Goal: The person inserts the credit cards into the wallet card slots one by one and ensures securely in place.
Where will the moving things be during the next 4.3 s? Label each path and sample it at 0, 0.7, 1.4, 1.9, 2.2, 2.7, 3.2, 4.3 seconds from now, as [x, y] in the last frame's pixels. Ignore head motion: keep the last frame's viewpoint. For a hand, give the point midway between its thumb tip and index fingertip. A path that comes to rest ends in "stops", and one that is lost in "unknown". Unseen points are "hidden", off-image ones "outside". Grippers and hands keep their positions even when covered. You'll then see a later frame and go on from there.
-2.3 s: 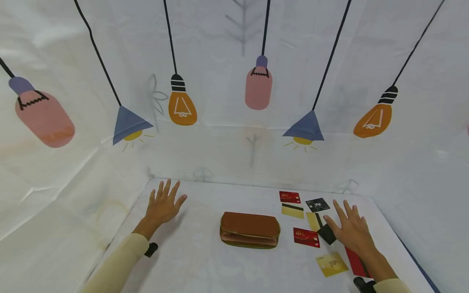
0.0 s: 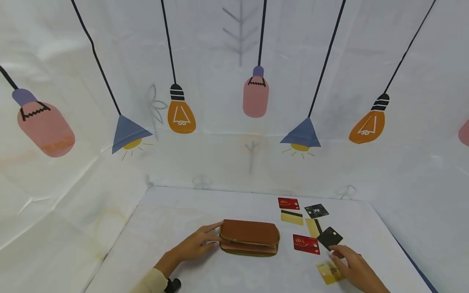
brown zip wallet: [250, 237] [250, 239] [248, 245] [248, 231] [248, 227] [248, 228] [252, 235] [253, 233]
gold VIP card: [330, 272] [330, 272] [332, 271] [331, 270] [330, 268] [334, 268] [327, 264] [281, 217]
left hand: [220, 247] [227, 240] [224, 235] [228, 230] stops
right hand: [332, 258] [331, 269] [334, 275] [334, 272] [335, 271] [338, 267] [334, 264] [288, 219]

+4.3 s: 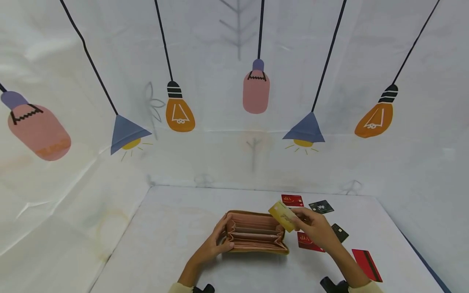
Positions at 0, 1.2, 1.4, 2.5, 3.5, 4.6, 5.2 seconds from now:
gold VIP card: [284, 216] [257, 213] [254, 214] [245, 216] [245, 216] [242, 217] hidden
right hand: [292, 218] [265, 216] [261, 216] [251, 218] [248, 216] [239, 224] [238, 227]

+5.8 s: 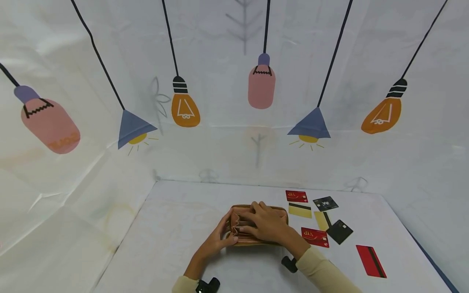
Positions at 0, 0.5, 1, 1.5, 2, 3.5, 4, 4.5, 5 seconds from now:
right hand: [241, 225] [241, 225] [240, 225] [243, 226] [255, 225] [353, 232] [372, 245] [380, 266] [377, 274]

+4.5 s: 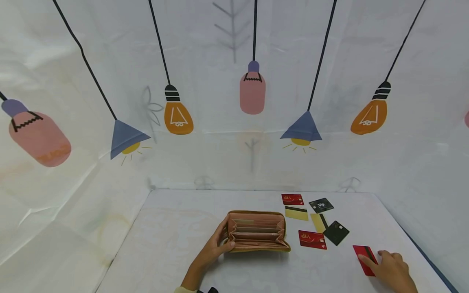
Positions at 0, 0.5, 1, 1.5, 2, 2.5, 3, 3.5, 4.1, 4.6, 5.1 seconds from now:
red card with black stripe: [366, 260] [366, 259] [364, 259] [364, 259] [365, 257] [365, 257] [365, 257] [360, 253] [339, 238] [321, 229] [304, 223]

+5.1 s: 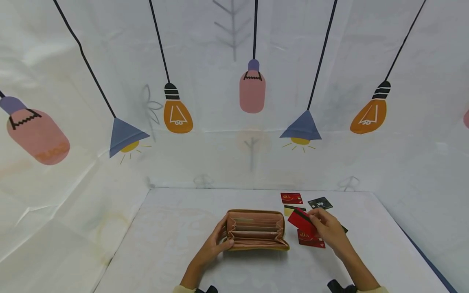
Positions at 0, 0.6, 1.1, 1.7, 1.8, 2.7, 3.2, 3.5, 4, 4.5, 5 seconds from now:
red card with black stripe: [303, 222] [284, 213] [270, 209] [265, 215] [264, 215] [264, 216] [263, 215] [263, 217] stops
right hand: [311, 218] [291, 210] [277, 207] [270, 212] [270, 213] [270, 215] [269, 214] [269, 215] [272, 217] stops

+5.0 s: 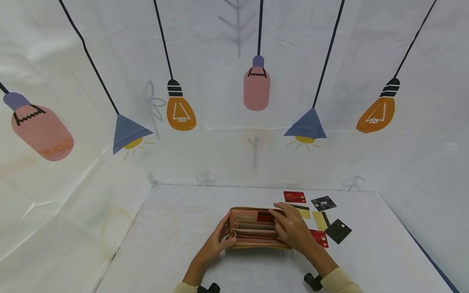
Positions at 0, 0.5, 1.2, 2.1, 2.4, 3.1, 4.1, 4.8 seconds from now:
right hand: [273, 219] [271, 225] [272, 226] [290, 221] [311, 225] [319, 243] [321, 244] [324, 239]

